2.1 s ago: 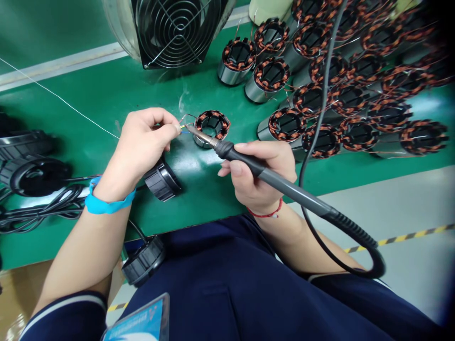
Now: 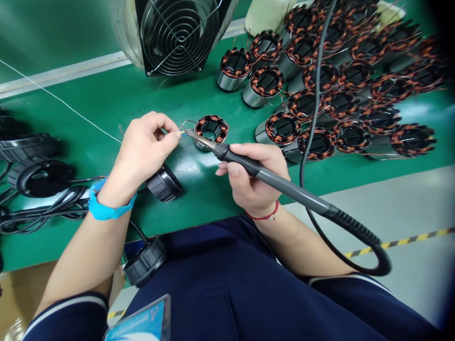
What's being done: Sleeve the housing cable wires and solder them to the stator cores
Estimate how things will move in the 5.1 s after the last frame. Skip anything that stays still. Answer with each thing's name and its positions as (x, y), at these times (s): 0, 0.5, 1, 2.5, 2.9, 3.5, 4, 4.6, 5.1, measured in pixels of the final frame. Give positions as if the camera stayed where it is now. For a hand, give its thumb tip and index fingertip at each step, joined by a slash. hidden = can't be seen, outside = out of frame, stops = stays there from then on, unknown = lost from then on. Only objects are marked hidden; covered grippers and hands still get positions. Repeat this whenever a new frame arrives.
grey soldering iron: (274, 180) (274, 179) (275, 179) (220, 145) (214, 141) (222, 144) (229, 141) (217, 134) (263, 172)
copper-wound stator core: (210, 133) (210, 133) (210, 133) (205, 134) (202, 135) (206, 138) (208, 133) (198, 132) (201, 129)
thin silver solder wire: (62, 101) (71, 105) (74, 105) (47, 84) (35, 81) (20, 50) (34, 63) (46, 83) (59, 94)
left hand: (178, 137)/(178, 139) (178, 135)/(180, 138) (178, 135)/(181, 140) (176, 133)/(180, 138) (176, 134)/(181, 139) (184, 137)/(195, 132) (185, 140)/(191, 144) (176, 136)/(181, 143) (174, 135)/(175, 141)
right hand: (223, 168)/(230, 150) (227, 168)/(232, 150) (228, 169)/(232, 149) (201, 142)/(196, 115) (196, 137)/(191, 108) (193, 136)/(193, 100) (199, 134)/(198, 100) (194, 132)/(185, 103) (232, 156)/(236, 129)

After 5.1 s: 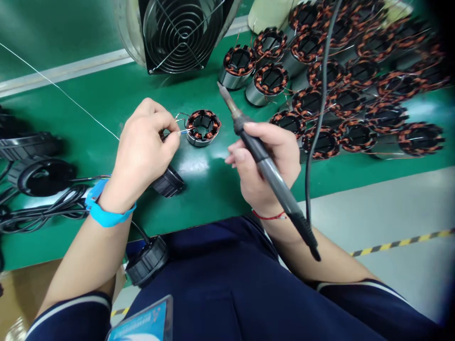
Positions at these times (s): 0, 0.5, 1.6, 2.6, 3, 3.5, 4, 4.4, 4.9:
grey soldering iron: (269, 170) (276, 181) (276, 179) (236, 134) (228, 139) (213, 128) (225, 128) (220, 125) (223, 123)
copper-wound stator core: (203, 128) (203, 128) (203, 128) (203, 128) (200, 127) (195, 130) (205, 141) (202, 141) (202, 139)
black housing cap with cable: (168, 182) (169, 181) (169, 182) (169, 181) (169, 181) (163, 178) (164, 174) (167, 162) (167, 156)
thin silver solder wire: (60, 90) (78, 101) (83, 104) (63, 86) (55, 84) (34, 59) stops
left hand: (177, 133)/(177, 140) (175, 136)/(178, 142) (174, 136)/(177, 140) (175, 132)/(178, 139) (178, 133)/(179, 140) (165, 123)/(168, 132) (177, 134)/(170, 139) (189, 120)/(179, 130) (193, 125)/(188, 130)
right hand: (236, 154)/(241, 127) (232, 168)/(234, 152) (239, 165)/(235, 150) (204, 128)/(200, 95) (205, 135)/(199, 110) (201, 126)/(183, 99) (207, 124)/(201, 94) (205, 121)/(199, 91) (209, 119)/(203, 88)

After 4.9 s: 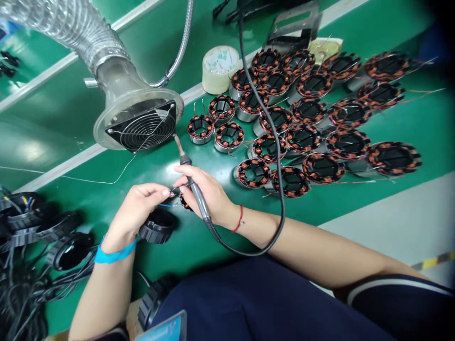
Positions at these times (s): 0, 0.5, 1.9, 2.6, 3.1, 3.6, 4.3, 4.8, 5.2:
grey soldering iron: (196, 190) (197, 193) (195, 199) (192, 208) (194, 204) (195, 200) (206, 191) (205, 198) (202, 201)
copper-wound stator core: (187, 198) (188, 197) (187, 197) (185, 196) (185, 193) (186, 190) (146, 172) (129, 160) (123, 166)
black housing cap with cable: (158, 226) (160, 231) (157, 220) (154, 220) (159, 218) (160, 216) (134, 200) (132, 189) (117, 197)
thin silver solder wire: (70, 178) (70, 178) (70, 178) (70, 178) (70, 178) (70, 178) (70, 178) (70, 178) (6, 199)
left hand: (174, 193)/(173, 195) (168, 188)/(169, 193) (166, 195)/(167, 194) (152, 203)/(158, 198) (171, 200)/(176, 196) (167, 198)/(168, 186) (113, 173)/(120, 177) (114, 179)/(113, 182) (163, 212)/(163, 214)
right hand: (185, 187)/(173, 172) (186, 188)/(175, 171) (183, 197)/(170, 182) (183, 204)/(166, 194) (185, 200)/(168, 184) (183, 202)/(169, 178) (192, 190)/(182, 173) (191, 192)/(178, 178) (179, 210)/(176, 181)

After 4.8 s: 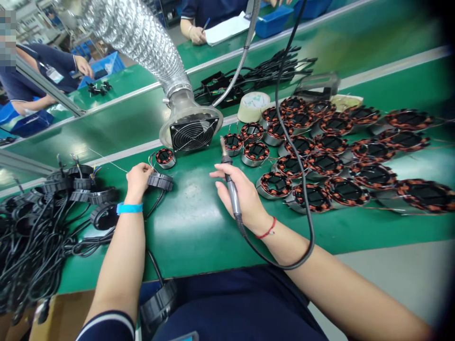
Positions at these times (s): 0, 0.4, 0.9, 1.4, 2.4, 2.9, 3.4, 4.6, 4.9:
grey soldering iron: (232, 189) (231, 187) (301, 181) (269, 192) (255, 213) (244, 206) (219, 202) (229, 197) (231, 197)
copper-wound stator core: (274, 186) (274, 186) (274, 186) (274, 186) (274, 186) (274, 186) (212, 202) (214, 193) (215, 190)
black housing cap with cable: (159, 305) (159, 305) (159, 305) (159, 305) (155, 318) (153, 326) (184, 238) (189, 243) (189, 243)
thin silver solder wire: (107, 160) (118, 140) (121, 150) (101, 172) (65, 214) (69, 186) (99, 199) (120, 159) (113, 170)
left hand: (151, 169)/(150, 170) (194, 192)/(193, 195) (190, 194)/(186, 202) unknown
right hand: (219, 184)/(213, 167) (209, 191)/(214, 166) (256, 174)/(269, 151) (262, 187)/(254, 179) (240, 208)/(229, 195) (237, 203)/(224, 194) (213, 212)/(200, 187) (217, 206)/(208, 181) (215, 202)/(210, 178)

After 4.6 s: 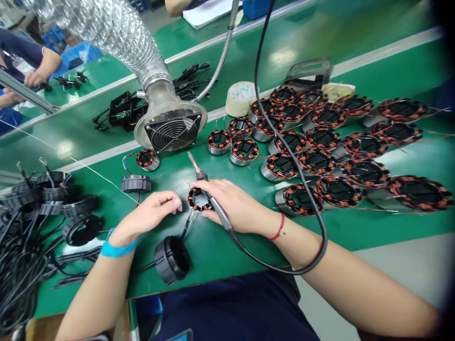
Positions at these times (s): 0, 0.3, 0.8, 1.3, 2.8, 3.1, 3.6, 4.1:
grey soldering iron: (215, 202) (217, 202) (222, 191) (221, 197) (216, 218) (223, 196) (240, 212) (255, 224)
copper-wound stator core: (199, 199) (199, 196) (206, 185) (203, 194) (194, 197) (191, 204) stops
black housing cap with cable: (172, 260) (172, 260) (171, 261) (172, 270) (169, 258) (163, 243) (161, 237) (160, 241)
thin silver solder wire: (89, 168) (79, 183) (83, 174) (79, 176) (83, 166) (74, 177) (76, 178) (93, 186)
left hand: (185, 201)/(179, 212) (192, 190)/(189, 202) (191, 199)/(193, 206) (187, 232)/(193, 232) (191, 214)/(192, 221) (178, 205)/(179, 209) (173, 203)/(174, 205) (173, 208)/(173, 210)
right hand: (203, 212)/(192, 186) (201, 208)/(194, 183) (205, 197)/(202, 171) (210, 205)/(196, 176) (193, 213)/(190, 192) (204, 197)/(205, 170) (208, 196)/(204, 174) (212, 213)/(213, 204)

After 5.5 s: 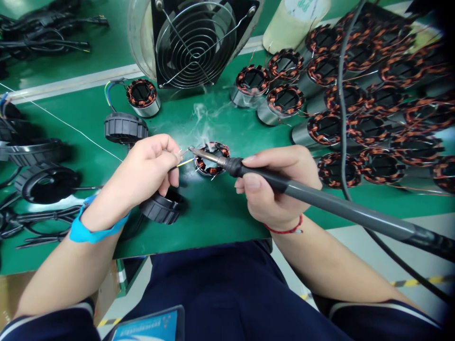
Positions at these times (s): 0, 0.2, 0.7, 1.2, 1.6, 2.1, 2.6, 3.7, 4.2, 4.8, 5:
grey soldering iron: (313, 197) (311, 197) (309, 197) (280, 181) (235, 170) (250, 153) (244, 166) (271, 169) (318, 214) (312, 213) (311, 211)
copper-wound stator core: (212, 159) (212, 159) (212, 159) (210, 161) (207, 160) (221, 151) (218, 155) (223, 152) stops
black housing cap with cable: (162, 206) (162, 206) (163, 206) (163, 208) (163, 207) (167, 205) (168, 208) (171, 204) stops
thin silver solder wire: (68, 124) (67, 124) (69, 126) (70, 128) (51, 121) (51, 110) (51, 108) (62, 102) (75, 111) (84, 115) (83, 113)
left hand: (180, 161)/(180, 162) (181, 162)/(181, 163) (181, 163)/(182, 161) (181, 162)/(182, 160) (180, 163)/(181, 161) (181, 156)/(183, 152) (196, 157)/(190, 159) (187, 155)/(191, 159) (191, 157)/(191, 159) stops
right hand: (241, 177)/(239, 165) (242, 177)/(239, 166) (242, 178)/(240, 167) (227, 164)/(223, 128) (212, 158)/(196, 130) (222, 145)/(219, 108) (203, 156)/(204, 118) (230, 146)/(226, 113) (249, 188)/(252, 173) (244, 189)/(247, 173) (246, 191)/(250, 172)

